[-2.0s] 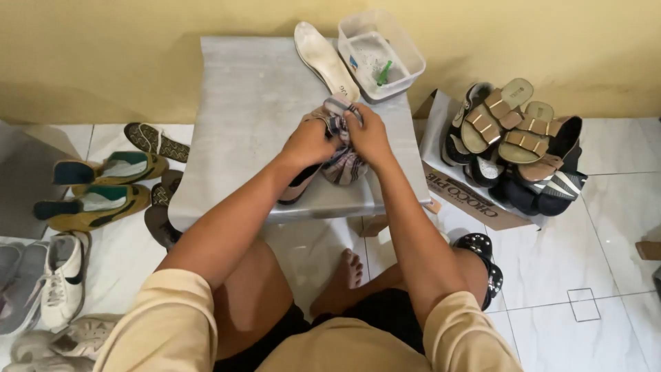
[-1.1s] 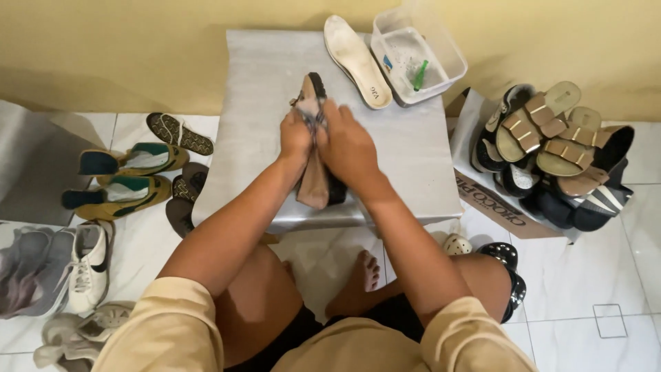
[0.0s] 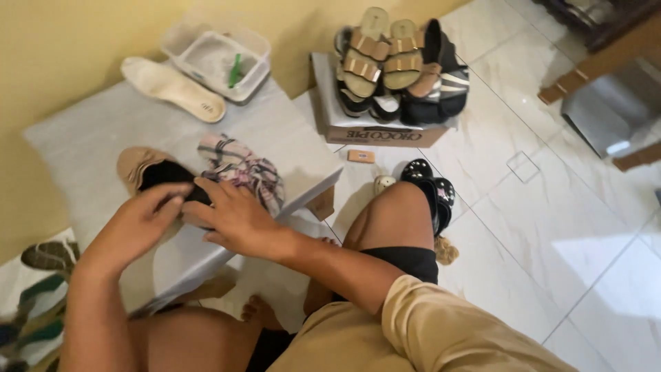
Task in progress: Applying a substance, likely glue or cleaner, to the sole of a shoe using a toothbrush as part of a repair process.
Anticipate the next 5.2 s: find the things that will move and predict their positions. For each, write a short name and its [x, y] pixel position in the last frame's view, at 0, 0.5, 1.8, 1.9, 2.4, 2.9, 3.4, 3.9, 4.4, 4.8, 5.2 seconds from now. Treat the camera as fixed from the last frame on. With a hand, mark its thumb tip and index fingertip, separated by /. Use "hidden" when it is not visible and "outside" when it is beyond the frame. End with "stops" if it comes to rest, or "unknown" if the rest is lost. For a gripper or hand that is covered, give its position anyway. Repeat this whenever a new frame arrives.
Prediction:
tan loafer with black sole: [165, 184] [162, 179] [460, 203] [460, 207] [461, 210] [460, 206] hidden hidden hidden hidden hidden
tan loafer with black sole: [432, 60] [432, 60] [432, 60] [432, 60] [432, 60] [432, 60] [427, 72] [443, 71] [460, 122] [364, 133] [225, 206]
plaid cloth: [244, 172] [249, 191] stops
left hand: [176, 206]/[186, 192] [190, 228]/[186, 211] [443, 244]/[458, 224] [443, 246]/[457, 230] [432, 248]/[447, 231] [431, 243]/[446, 222] [424, 178]/[419, 148] [425, 179]/[421, 148] [437, 168]/[436, 150] [364, 204]/[373, 179] [202, 239]/[204, 227]
right hand: [212, 236]/[189, 206] [206, 213]/[206, 205] [458, 228]/[464, 236] [455, 235]/[462, 240] [455, 240]/[460, 239] [450, 228]/[462, 220] [423, 98]/[437, 102] [452, 94]/[467, 83] [462, 159]/[475, 149] [422, 158]/[418, 130] [225, 137]/[225, 138]

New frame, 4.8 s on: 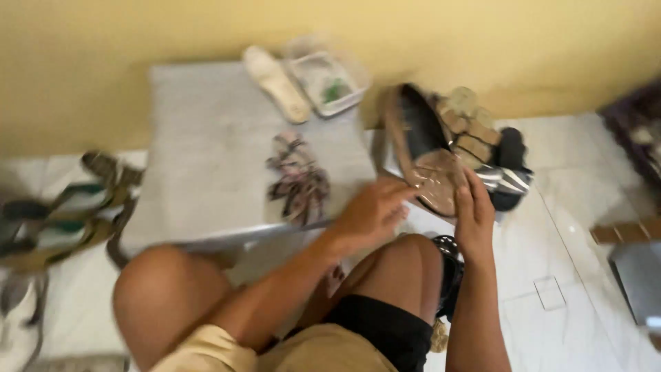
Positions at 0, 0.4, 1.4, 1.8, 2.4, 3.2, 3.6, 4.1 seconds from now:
tan loafer with black sole: [424, 152] [290, 172] [237, 167] [239, 162] [240, 148] [209, 154] [216, 161] [218, 167]
green toothbrush: [334, 92] [334, 92] [305, 88] [312, 92] [303, 60] [259, 115] [247, 125] [251, 132]
left hand: [405, 209]/[420, 191] [259, 194]/[262, 185] [212, 142]/[227, 143] [221, 122]/[234, 129] [208, 110]/[238, 114] [191, 124]/[215, 134] [202, 129]/[226, 144] [206, 132]/[232, 146]
right hand: [460, 190]/[462, 167] [305, 119]/[303, 120] [313, 101]/[311, 95] [325, 98]/[336, 95] [338, 88]/[332, 72] [290, 120]/[291, 120] [271, 124]/[275, 125] [275, 131]/[276, 130]

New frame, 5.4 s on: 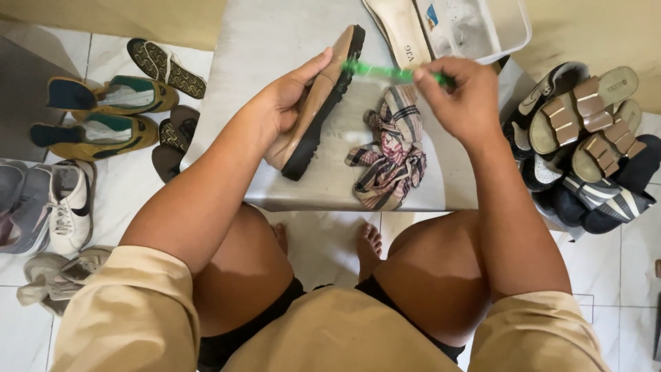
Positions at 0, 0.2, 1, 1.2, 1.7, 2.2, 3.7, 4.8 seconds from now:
green toothbrush: [393, 72] [396, 60] [400, 46] [404, 40] [410, 29] [482, 16] [525, 36] [393, 72]
left hand: [328, 52]/[344, 76] [329, 51]/[341, 76] [330, 49]/[343, 75] [328, 49]/[342, 76] [328, 49]/[341, 73] [329, 47]/[344, 72] [331, 39]/[339, 73] [331, 35]/[334, 73]
right hand: [419, 77]/[420, 75] [421, 65]/[422, 69] [425, 60]/[420, 60] [430, 57]/[426, 54] [404, 75]/[413, 62] [456, 48]/[459, 48] [607, 26]/[562, 35] [429, 82]/[414, 89]

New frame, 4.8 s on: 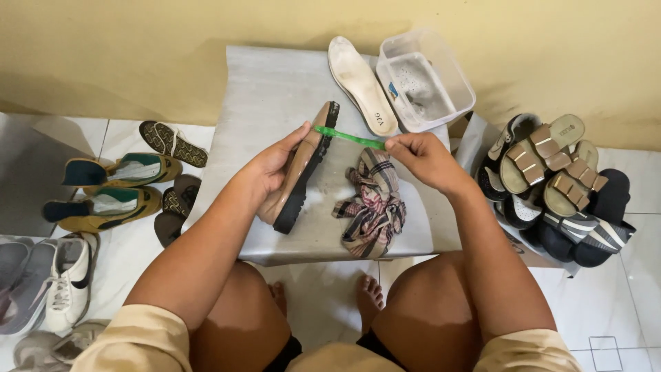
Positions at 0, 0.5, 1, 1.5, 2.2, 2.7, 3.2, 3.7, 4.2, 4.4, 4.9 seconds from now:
green toothbrush: [362, 141] [359, 148] [361, 135] [362, 134] [367, 138] [364, 145] [365, 147] [361, 152] [350, 160] [350, 167] [353, 157]
right hand: [391, 146]/[381, 152] [388, 147]/[381, 156] [388, 139]/[385, 151] [388, 139]/[384, 149] [394, 142]/[388, 148] [390, 147]/[385, 152] [391, 147]/[387, 153] [385, 150]/[385, 156] [375, 159]/[374, 161] [373, 167]/[373, 169] [377, 157]/[378, 159]

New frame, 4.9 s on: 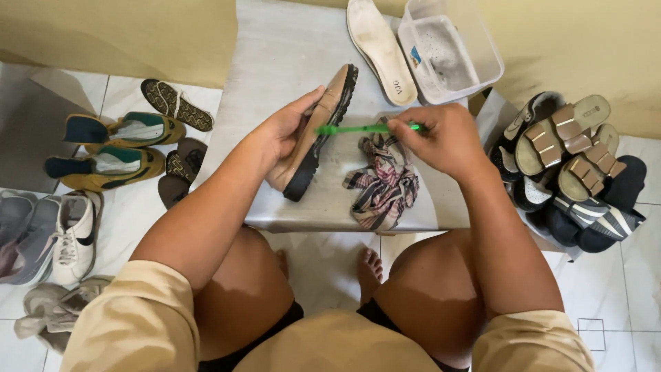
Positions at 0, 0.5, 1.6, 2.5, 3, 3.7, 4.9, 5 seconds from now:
green toothbrush: [370, 128] [369, 137] [383, 101] [460, 45] [461, 79] [429, 63] [385, 96] [378, 113]
right hand: [396, 129]/[396, 132] [396, 136]/[395, 137] [412, 106]/[411, 110] [477, 78]/[471, 71] [502, 69]/[469, 75] [434, 111]/[435, 77] [415, 112]/[399, 98] [408, 123]/[391, 111]

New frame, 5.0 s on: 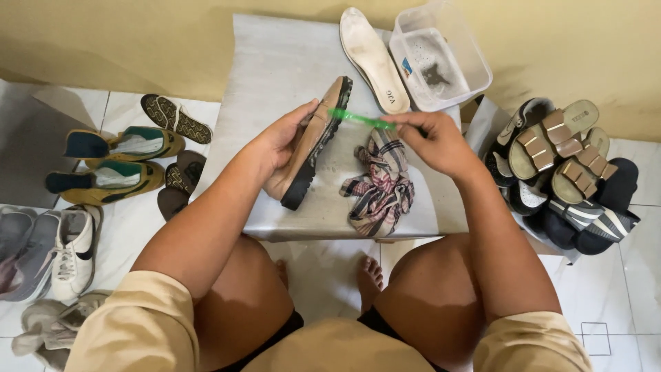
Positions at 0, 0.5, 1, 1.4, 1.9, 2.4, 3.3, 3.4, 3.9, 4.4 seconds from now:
green toothbrush: [372, 122] [375, 116] [375, 114] [377, 123] [375, 125] [378, 122] [376, 124] [381, 112] [378, 122] [382, 117]
right hand: [401, 131]/[384, 120] [404, 127]/[388, 116] [404, 126]/[390, 116] [404, 130]/[388, 120] [403, 132]/[390, 123] [407, 128]/[394, 118] [403, 131]/[392, 121] [409, 121]/[398, 112] [406, 127]/[398, 121] [408, 125]/[400, 118]

